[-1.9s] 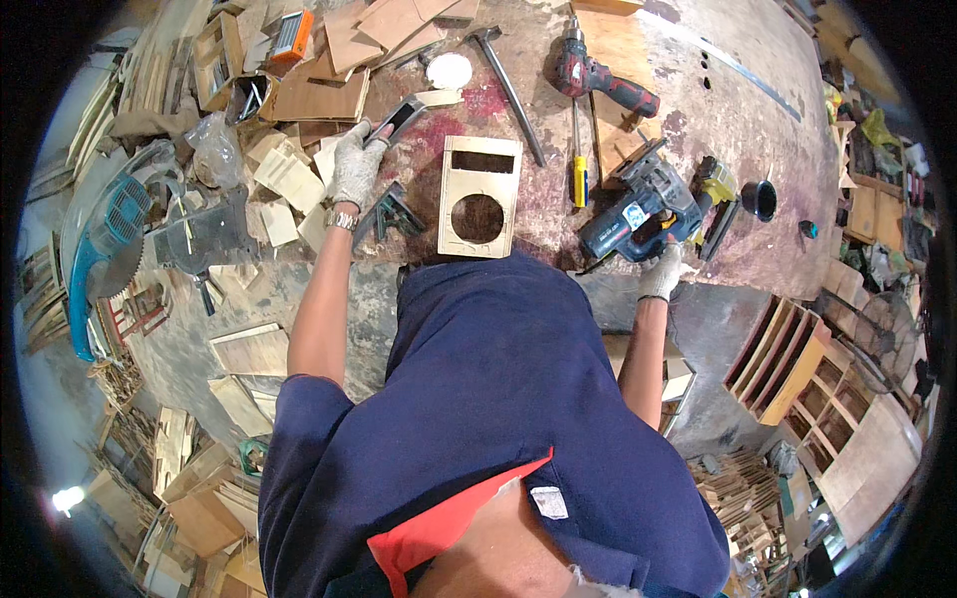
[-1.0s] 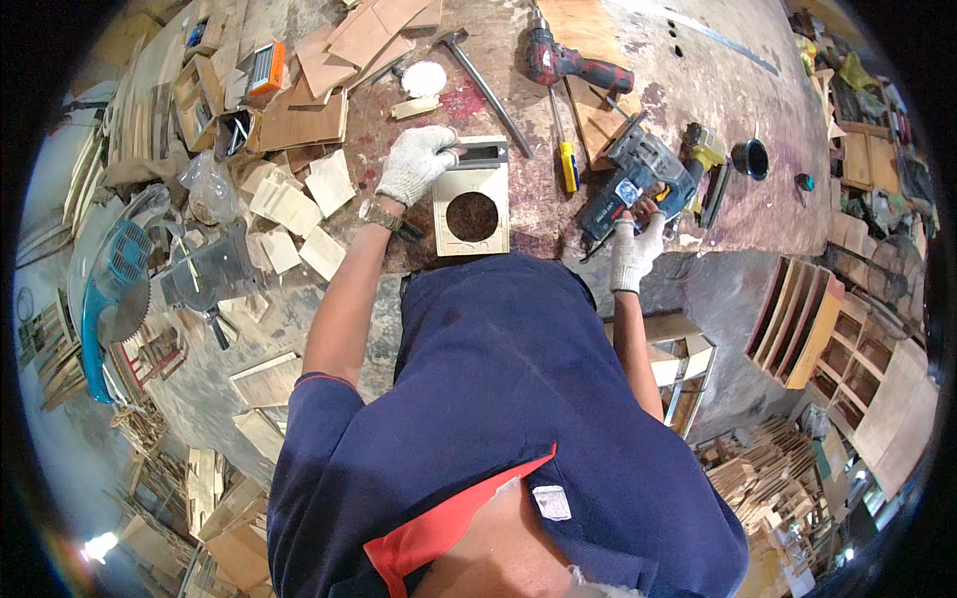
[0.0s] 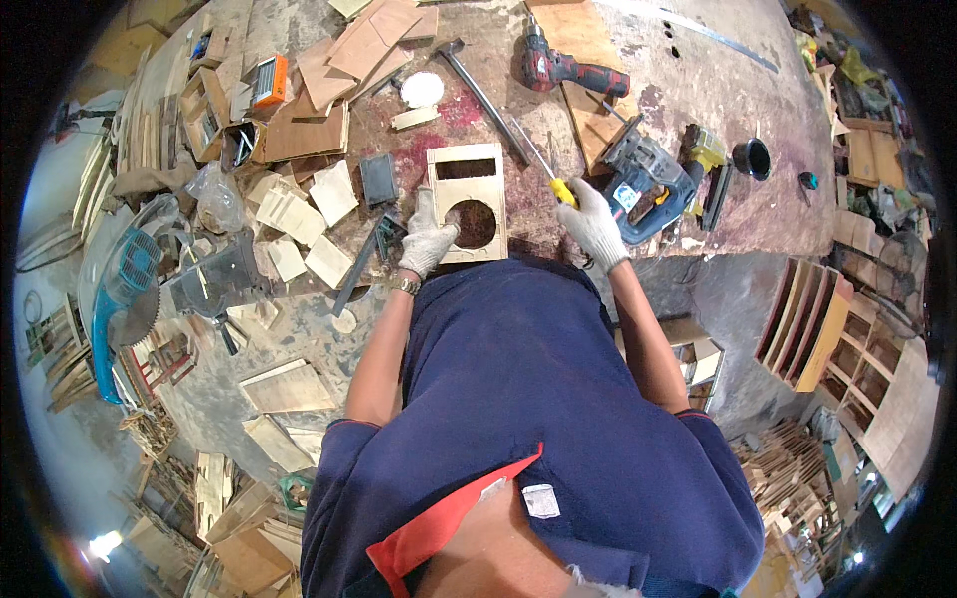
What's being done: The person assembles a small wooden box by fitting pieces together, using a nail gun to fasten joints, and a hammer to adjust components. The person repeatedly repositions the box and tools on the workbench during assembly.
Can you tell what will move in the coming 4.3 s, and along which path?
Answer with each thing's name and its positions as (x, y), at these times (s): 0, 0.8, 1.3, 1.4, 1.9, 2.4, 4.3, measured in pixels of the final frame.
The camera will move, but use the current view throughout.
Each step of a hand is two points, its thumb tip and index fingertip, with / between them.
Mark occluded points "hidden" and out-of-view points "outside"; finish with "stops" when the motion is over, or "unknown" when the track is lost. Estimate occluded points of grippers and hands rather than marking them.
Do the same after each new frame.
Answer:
wooden box with round and rectangular cutouts: (468, 200) (495, 188) (496, 188) (495, 188) (493, 186) (492, 184) (485, 192)
yellow-handled file: (550, 176) (564, 240) (558, 239) (557, 239) (554, 236) (556, 235) (549, 238)
left hand: (449, 219)/(427, 183) (476, 232)/(476, 167) (472, 231)/(474, 164) (471, 231)/(473, 163) (471, 229)/(471, 162) (471, 226)/(468, 160) (461, 228)/(456, 159)
right hand: (556, 203)/(563, 193) (576, 268)/(580, 248) (569, 265)/(569, 245) (569, 264)/(568, 245) (563, 263)/(564, 245) (565, 257)/(567, 243) (563, 266)/(560, 244)

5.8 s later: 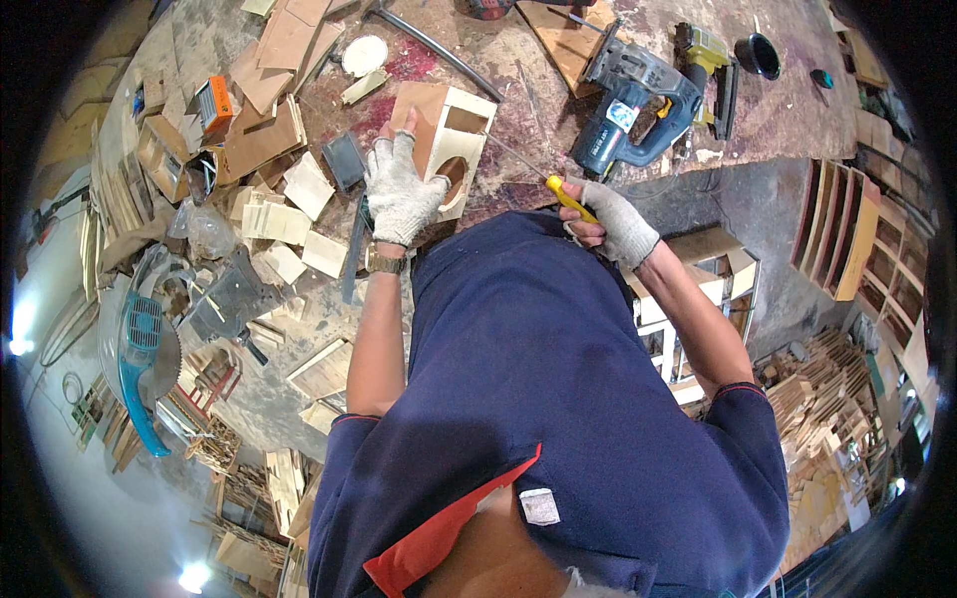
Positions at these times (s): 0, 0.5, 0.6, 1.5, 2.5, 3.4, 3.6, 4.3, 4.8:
wooden box with round and rectangular cutouts: (443, 141) (439, 141) (441, 141) (440, 140) (450, 142) (416, 125) (416, 123) (442, 125) (418, 134)
yellow-handled file: (544, 176) (542, 172) (542, 174) (546, 167) (540, 172) (548, 165) (577, 139) (541, 125) (523, 139)
left hand: (436, 174)/(408, 107) (428, 173)/(400, 108) (430, 176)/(402, 112) (437, 172)/(403, 110) (449, 184)/(420, 120) (411, 167)/(374, 112) (425, 167)/(391, 106) (439, 176)/(415, 111) (441, 177)/(388, 123)
right hand: (566, 185)/(557, 195) (563, 175)/(555, 187) (559, 185)/(552, 191) (560, 182)/(560, 163) (557, 199)/(565, 194) (559, 176)/(558, 152) (580, 160)/(584, 149) (534, 135)/(551, 125) (452, 81)/(464, 75)

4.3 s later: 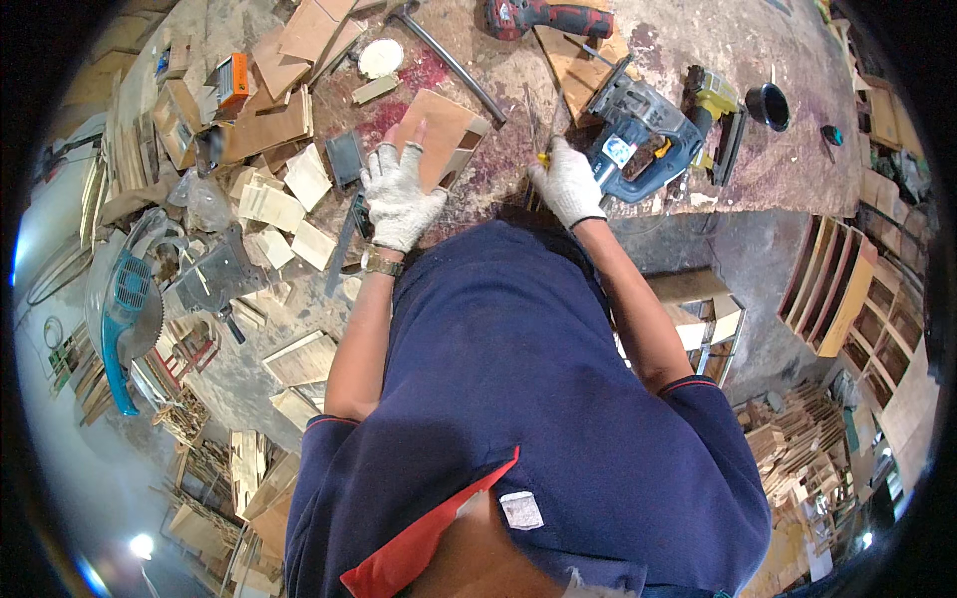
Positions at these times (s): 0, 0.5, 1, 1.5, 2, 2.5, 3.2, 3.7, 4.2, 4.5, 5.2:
wooden box with round and rectangular cutouts: (443, 138) (417, 143) (422, 162) (423, 165) (417, 166) (415, 166) (416, 168) (416, 168) (415, 171) (456, 165) (454, 165)
yellow-handled file: (540, 149) (512, 145) stops
metal claw hammer: (452, 61) (437, 52) (532, 150) (480, 167) (479, 161) (482, 153) (479, 161) (481, 165) (480, 167) (537, 110) (528, 94)
left hand: (433, 187)/(418, 120) (434, 187)/(391, 128) (448, 182)/(371, 150) (447, 168)/(393, 127) (453, 168)/(393, 124) (452, 170)/(392, 126) (450, 171)/(391, 126) (449, 173)/(390, 128) (452, 178)/(391, 131) (440, 166)/(391, 127) (371, 164)/(327, 148)
right hand: (531, 159)/(550, 151) (460, 94)/(473, 91) (533, 189)/(540, 170) (496, 210)/(494, 180) (505, 202)/(497, 172) (508, 194)/(502, 169) (506, 196)/(501, 178) (505, 199)/(504, 181) (504, 206)/(503, 183) (545, 148)/(552, 139) (543, 141)/(555, 120)

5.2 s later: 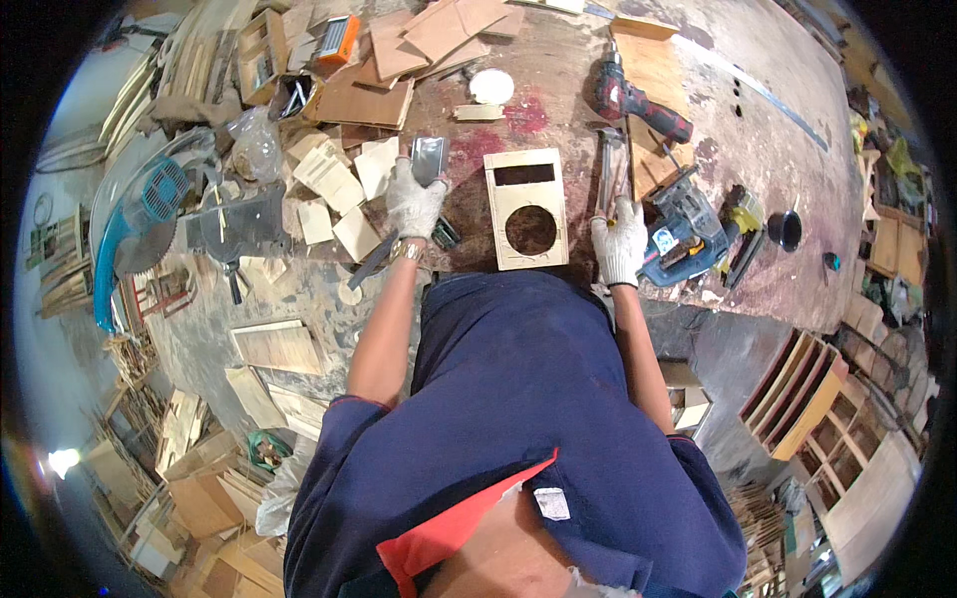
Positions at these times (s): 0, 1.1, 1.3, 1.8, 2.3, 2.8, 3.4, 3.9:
dark gray rectangular insert: (428, 158) (538, 170) (537, 174) (525, 173) stops
left hand: (445, 179)/(408, 147) (515, 191)/(528, 176) (519, 194)/(521, 170) (492, 191)/(485, 173) (495, 189)/(487, 190) (492, 186)/(483, 197) (492, 187)/(484, 195) (491, 186)/(480, 173)
right hand: (601, 214)/(616, 199) (571, 191)/(568, 172) (578, 191)/(578, 173) (562, 180)/(565, 181) (559, 186)/(561, 187) (557, 189)/(561, 190) (555, 191)/(558, 191) (561, 179)/(566, 184)

